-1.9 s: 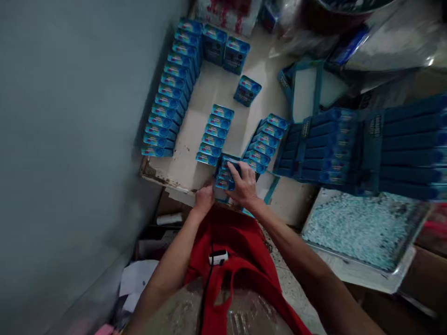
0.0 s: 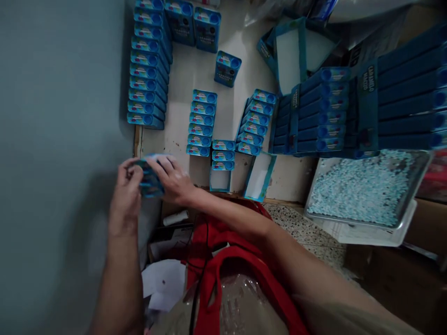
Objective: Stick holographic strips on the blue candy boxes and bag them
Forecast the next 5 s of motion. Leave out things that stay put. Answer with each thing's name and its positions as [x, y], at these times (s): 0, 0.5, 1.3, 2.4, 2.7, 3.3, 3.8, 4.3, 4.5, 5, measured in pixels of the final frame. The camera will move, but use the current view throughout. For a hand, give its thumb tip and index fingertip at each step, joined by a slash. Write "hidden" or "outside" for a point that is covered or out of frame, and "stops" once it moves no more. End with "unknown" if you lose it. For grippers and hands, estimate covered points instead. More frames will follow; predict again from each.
bunch of three blue candy boxes: [150, 177] [221, 188] [223, 183] stops
bunch of three blue candy boxes: [146, 108] [146, 108] [146, 108] [142, 109] [131, 122] [273, 174] [265, 165] [269, 165] stops
bunch of three blue candy boxes: [148, 73] [148, 73] [148, 73] [148, 73] [148, 73] [148, 73] [148, 73] [148, 73] [148, 73] [141, 79]
left hand: [142, 166]/[139, 161] [220, 200]/[212, 186] [214, 179]/[209, 172] [126, 97]/[131, 99] [108, 94]/[122, 107] [257, 204]/[261, 204] [257, 198]/[258, 192] [200, 185]/[204, 180] [176, 187]/[179, 182] [190, 209]/[191, 202]
right hand: [155, 185]/[147, 162] [220, 203]/[217, 191] [219, 191]/[216, 172] [138, 122]/[136, 94] [139, 144]/[130, 100] [272, 191]/[297, 160] [263, 179]/[271, 151] [209, 129]/[208, 105] [139, 95]/[143, 56] [134, 99]/[132, 67]

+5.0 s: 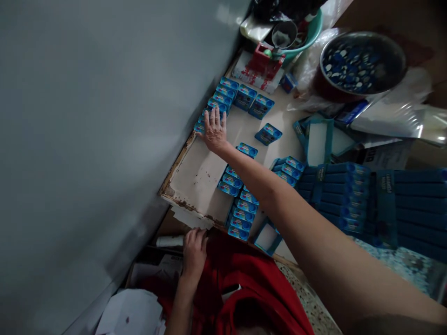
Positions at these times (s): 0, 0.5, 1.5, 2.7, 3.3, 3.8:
bunch of three blue candy boxes: [207, 121] [205, 121] [277, 244] [278, 241] [273, 246] [273, 246]
teal cardboard display tray: [269, 236] [269, 236] [269, 236] [284, 229] [280, 234] [280, 234]
teal cardboard display tray: [318, 141] [318, 141] [318, 141] [318, 141] [321, 133] [273, 113]
left hand: [204, 238]/[206, 231] [203, 241]/[205, 237] [267, 262]/[272, 243] [279, 249]/[277, 235] [313, 147]/[311, 140] [262, 125]/[252, 114]
right hand: [197, 132]/[206, 113] [200, 135]/[205, 112] [274, 258]/[270, 249] [293, 266]/[296, 252] [357, 265]/[356, 247] outside

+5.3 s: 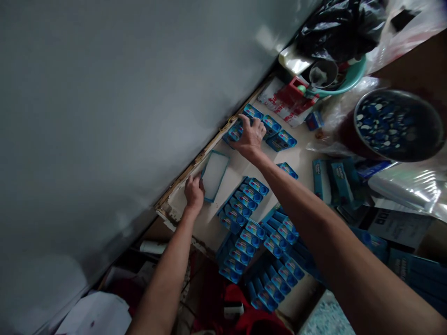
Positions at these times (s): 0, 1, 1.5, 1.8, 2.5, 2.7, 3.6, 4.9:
bunch of three blue candy boxes: [237, 132] [221, 157] stops
blue candy box: [282, 140] [275, 140] [271, 139] [264, 128] [242, 124] [239, 127] [208, 202] [216, 196]
blue candy box: [270, 128] [270, 128] [270, 128] [270, 128] [246, 115] [243, 118] [210, 191] [220, 186]
blue candy box: [254, 114] [254, 114] [254, 114] [254, 114] [254, 114] [247, 108] [213, 182] [223, 176]
left hand: [200, 180]/[201, 172] [186, 184]/[184, 179] [191, 191]/[187, 183] stops
right hand: [232, 138]/[240, 114] [257, 138]/[268, 119] [267, 141]/[273, 136] [260, 128]/[276, 118] [240, 129]/[251, 108] [236, 121]/[249, 97] [208, 207]/[200, 189] [228, 214]/[226, 197]

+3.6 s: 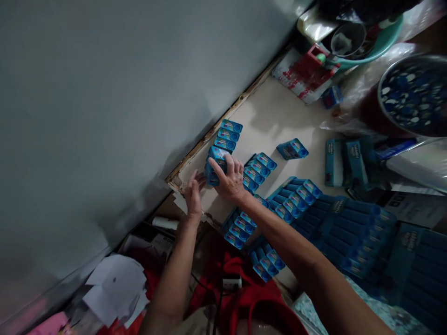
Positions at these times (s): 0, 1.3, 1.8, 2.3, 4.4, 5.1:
bunch of three blue candy boxes: [254, 207] [254, 207] [254, 207] [254, 207] [251, 197] [201, 152]
bunch of three blue candy boxes: [239, 231] [239, 231] [239, 231] [239, 231] [234, 219] [214, 179]
bunch of three blue candy boxes: [228, 135] [228, 135] [230, 127] [290, 105] [268, 112] [268, 112]
blue candy box: [214, 172] [223, 164] [218, 161] [278, 72] stops
blue candy box: [217, 162] [226, 155] [221, 153] [280, 80] [275, 82] [275, 82]
blue candy box: [220, 153] [229, 145] [224, 144] [284, 87] [273, 92] [273, 92]
teal cardboard display tray: [244, 222] [244, 222] [244, 222] [244, 222] [243, 210] [207, 166]
teal cardboard display tray: [223, 154] [223, 154] [223, 142] [280, 95] [270, 99] [270, 99]
right hand: [215, 178]/[208, 160] [233, 182]/[232, 167] [235, 112]/[232, 117] [299, 112]/[297, 111] [252, 194]/[251, 184] [294, 176]/[290, 170]

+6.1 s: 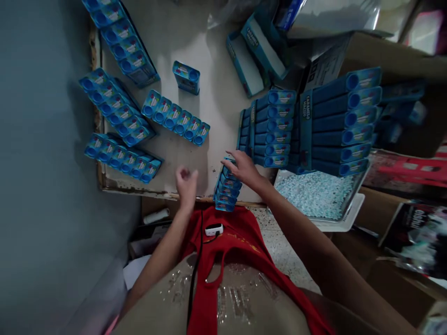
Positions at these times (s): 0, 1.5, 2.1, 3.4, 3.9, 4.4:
bunch of three blue candy boxes: [231, 171] [194, 168] [203, 168] stops
bunch of three blue candy boxes: [226, 196] [196, 194] stops
teal cardboard display tray: [228, 183] [194, 182] [200, 182] stops
empty teal cardboard tray: [245, 64] [245, 64] [245, 64] [232, 65] [228, 60] [207, 60]
left hand: [197, 171]/[184, 166] [200, 163]/[195, 150] [174, 170]/[174, 165] [177, 166]/[176, 156] stops

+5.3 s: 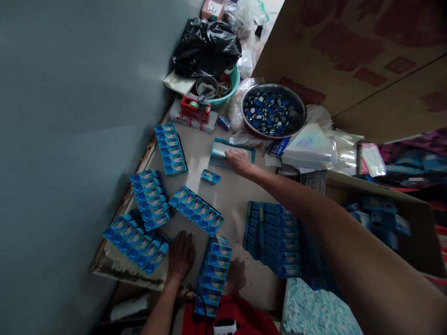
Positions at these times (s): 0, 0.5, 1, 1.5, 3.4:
empty teal cardboard tray: [229, 154] [232, 157] [225, 156] [246, 95] [246, 78]
empty teal cardboard tray: [236, 148] [233, 154] [226, 154] [246, 96] [246, 80]
right hand: [226, 160]/[228, 155] [230, 167]/[227, 160] [219, 163]/[214, 162] [232, 107]/[225, 108] unknown

